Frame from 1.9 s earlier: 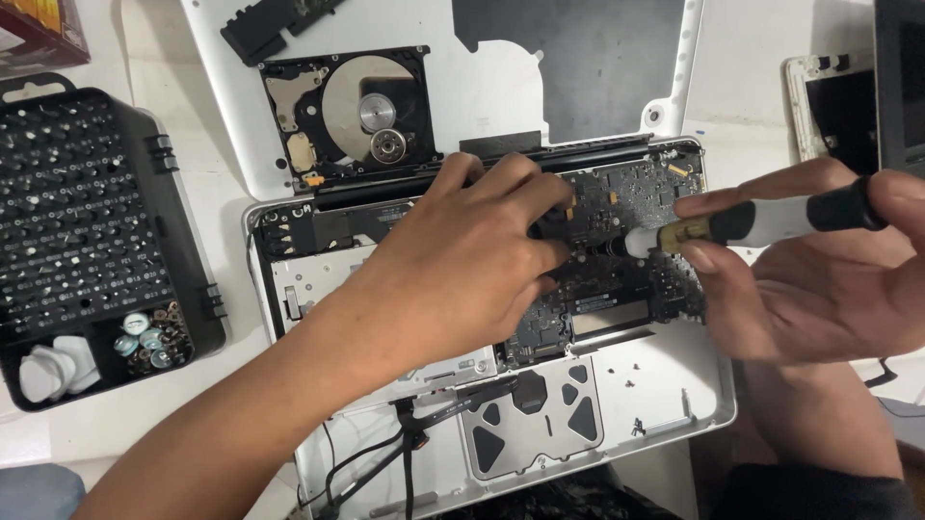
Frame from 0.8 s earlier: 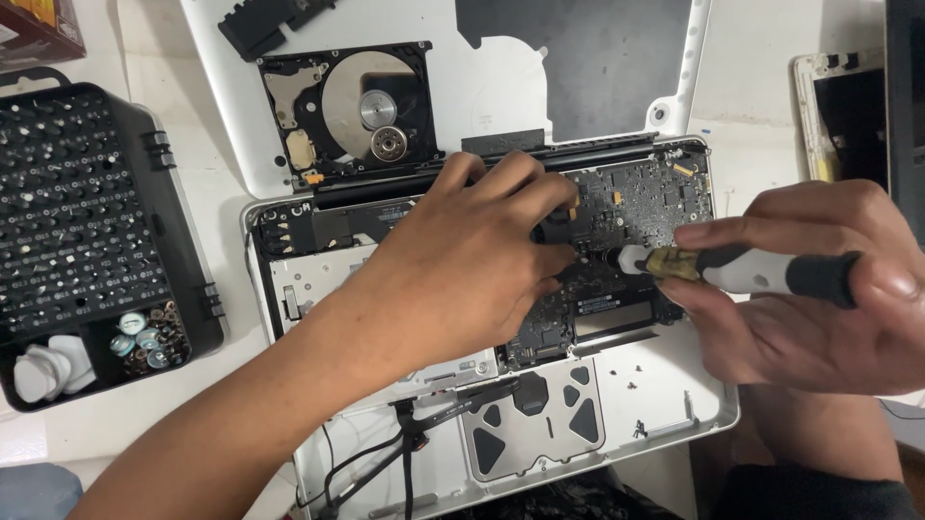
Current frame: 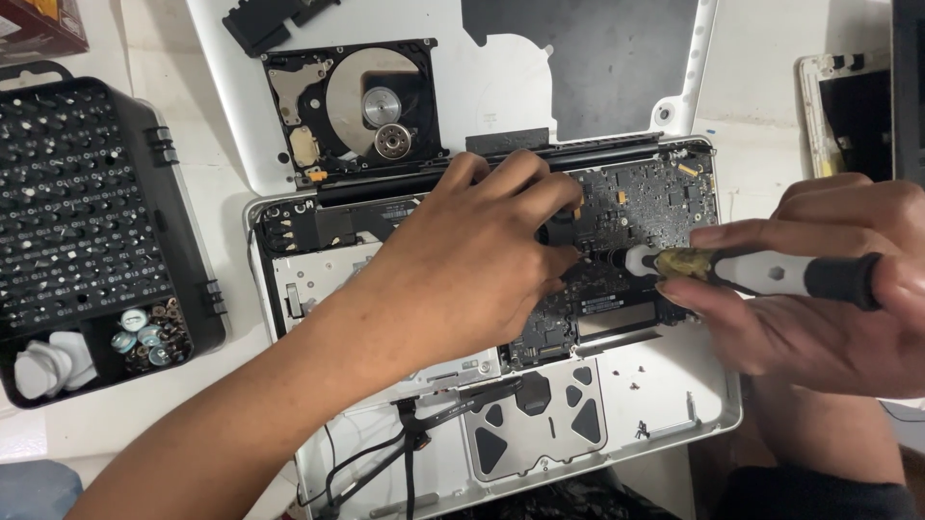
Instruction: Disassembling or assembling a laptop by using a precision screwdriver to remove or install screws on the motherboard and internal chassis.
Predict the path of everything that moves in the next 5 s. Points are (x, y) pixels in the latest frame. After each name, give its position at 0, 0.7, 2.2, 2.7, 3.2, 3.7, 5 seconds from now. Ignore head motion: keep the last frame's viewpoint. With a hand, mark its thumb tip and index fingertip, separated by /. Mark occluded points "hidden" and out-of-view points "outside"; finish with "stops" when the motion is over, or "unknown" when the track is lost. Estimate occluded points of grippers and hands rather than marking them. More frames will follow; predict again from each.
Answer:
grey and black precision screwdriver: (730, 269) (727, 272) (761, 300) (749, 290) (732, 282) (736, 288) (741, 285)
left hand: (536, 306)/(540, 294) (530, 317)/(541, 291) (566, 302)/(571, 271) (563, 306)/(570, 275) (566, 297)/(575, 270) (569, 298)/(577, 270) (563, 303)/(572, 275)
right hand: (674, 289)/(775, 215) (714, 276)/(887, 277) (707, 270)/outside (661, 294)/(883, 293) (658, 275)/(875, 282) (679, 276)/(890, 298) (626, 267)/(918, 291)

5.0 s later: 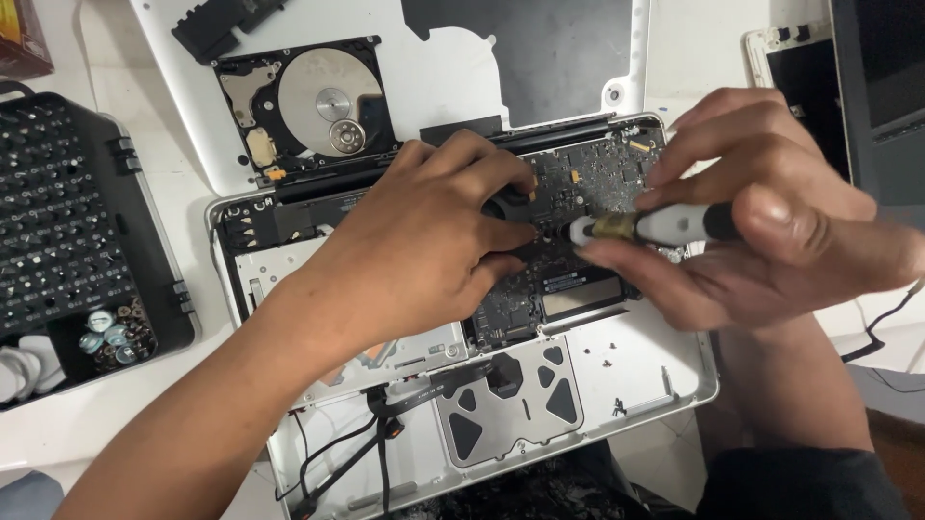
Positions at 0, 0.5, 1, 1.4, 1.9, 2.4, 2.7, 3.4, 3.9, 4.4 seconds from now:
grey and black precision screwdriver: (647, 225) (639, 228) (634, 228) (630, 246) (648, 226) (683, 210) (691, 207) (709, 214) (685, 199) (680, 209)
left hand: (517, 278)/(527, 252) (517, 276)/(524, 245) (516, 276)/(523, 248) (517, 279)/(520, 251) (481, 263)/(487, 188) (458, 257)/(482, 192) (447, 253)/(477, 201) (444, 247)/(468, 205) (441, 240)/(447, 219) (454, 246)/(469, 201)
right hand: (561, 230)/(765, 193) (594, 236)/(738, 211) (613, 232)/(741, 202) (586, 245)/(721, 236) (627, 227)/(735, 196) (678, 236)/(690, 187) (696, 233)/(707, 176) (705, 232)/(720, 179) (686, 225)/(694, 162) (668, 222)/(675, 193)

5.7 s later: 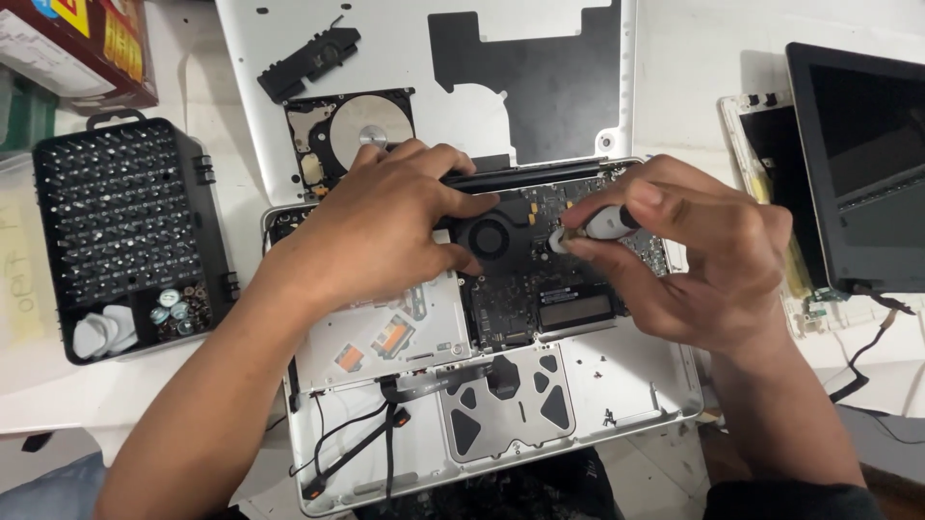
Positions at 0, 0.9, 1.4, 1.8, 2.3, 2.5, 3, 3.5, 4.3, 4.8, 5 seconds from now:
grey and black precision screwdriver: (593, 227) (591, 240) (664, 205) (832, 268) (792, 356) (791, 381) (755, 360) (764, 366) (778, 445) (761, 431) (764, 427)
tiny dark screw: (597, 377) (597, 377) (597, 377) (597, 377) (597, 377) (597, 377) (597, 377) (597, 377) (597, 377) (597, 377) (616, 364)
left hand: (484, 271)/(496, 210) (479, 278)/(500, 219) (490, 257)/(494, 210) (502, 230)/(502, 209) (483, 246)/(494, 216) (479, 244)/(500, 217) (480, 255)/(498, 213) (503, 266)/(520, 203) (503, 245)/(518, 197) (511, 239)/(527, 196) (513, 241)/(528, 202)
right hand: (573, 236)/(640, 196) (559, 232)/(639, 217) (625, 200)/(737, 183) (886, 243)/(878, 260) (805, 345)/(809, 350) (832, 415)/(790, 360) (745, 353)/(837, 327) (746, 358)/(777, 340) (798, 446)/(794, 449) (782, 443)/(864, 452) (786, 436)/(866, 446)

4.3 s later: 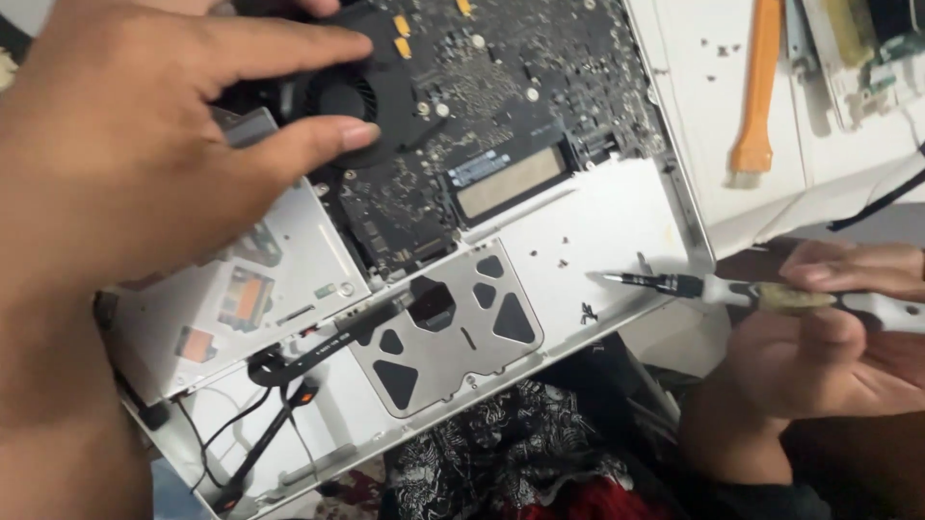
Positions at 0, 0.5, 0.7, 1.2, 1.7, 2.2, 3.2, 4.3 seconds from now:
grey and black precision screwdriver: (802, 299) (780, 294) (784, 289) (803, 282) (801, 280) (801, 273) (798, 280) (838, 244)
tiny dark screw: (562, 263) (562, 263) (574, 249) (588, 251) (584, 262) (593, 257) (572, 266) hidden
left hand: (356, 129)/(356, 34) (365, 114)/(366, 28) (367, 117)/(374, 39) (525, 281)/(542, 211) (590, 301)/(573, 278) (580, 288)/(572, 255) (580, 303)/(574, 279) (538, 247)/(511, 275)
right hand: (830, 297)/(823, 299) (809, 304)/outside (816, 295)/outside (846, 287)/outside (858, 285)/outside (858, 277)/outside (852, 289)/outside (837, 273)/(888, 222)

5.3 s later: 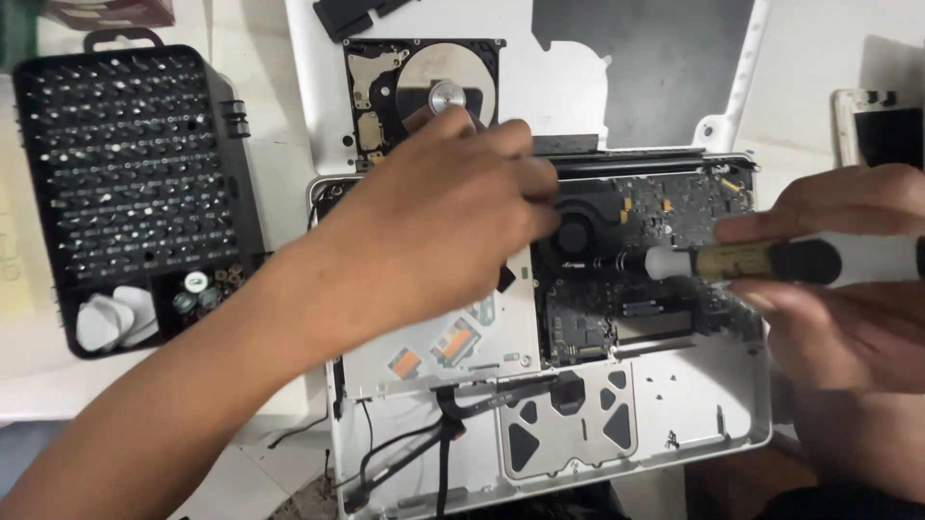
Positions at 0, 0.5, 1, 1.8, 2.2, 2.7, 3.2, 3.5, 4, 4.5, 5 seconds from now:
grey and black precision screwdriver: (773, 261) (726, 283) (741, 302) (719, 314) (697, 321) (700, 322) (701, 305) (688, 320) (691, 322) (690, 318) (672, 329)
left hand: (487, 261)/(515, 251) (490, 271)/(501, 269) (493, 279)/(513, 262) (499, 276)/(498, 277) (501, 322)/(490, 317) (503, 324)/(484, 338) (504, 315)/(502, 325) (506, 309)/(509, 319) (500, 321)/(506, 321) stops
right hand: (737, 267)/(746, 250) (695, 299)/(684, 268) (707, 307)/(706, 284) (681, 350)/(676, 280) (638, 347)/(658, 283) (671, 340)/(657, 289) (659, 337)/(669, 279) (686, 338)/(682, 298) (676, 372)/(670, 304) (638, 370)/(663, 308) (652, 358)/(641, 290)

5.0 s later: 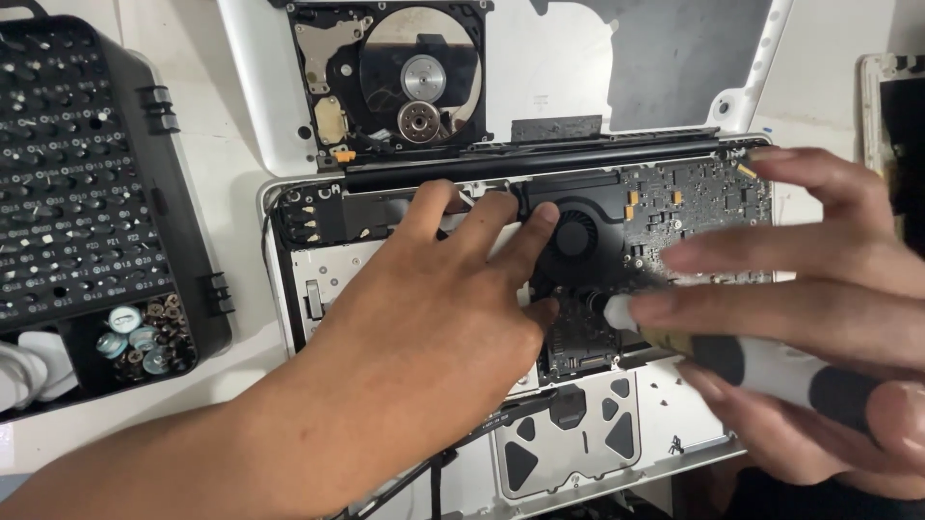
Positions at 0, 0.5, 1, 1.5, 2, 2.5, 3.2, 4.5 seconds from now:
grey and black precision screwdriver: (708, 348) (727, 333) (723, 340) (753, 330) (758, 366) (758, 352) (726, 352) (704, 328)
left hand: (504, 339)/(515, 330) (500, 327)/(512, 328) (498, 331)/(504, 335) (480, 316)/(548, 321) (454, 314)/(540, 318) (450, 308)/(542, 314) (458, 304)/(537, 323) (455, 329)/(543, 330)
right hand: (682, 378)/(672, 304) (649, 380)/(691, 289) (663, 347)/(672, 301) (648, 335)/outside (662, 347)/outside (658, 341)/outside (612, 335)/(877, 400) (595, 325)/(813, 311)

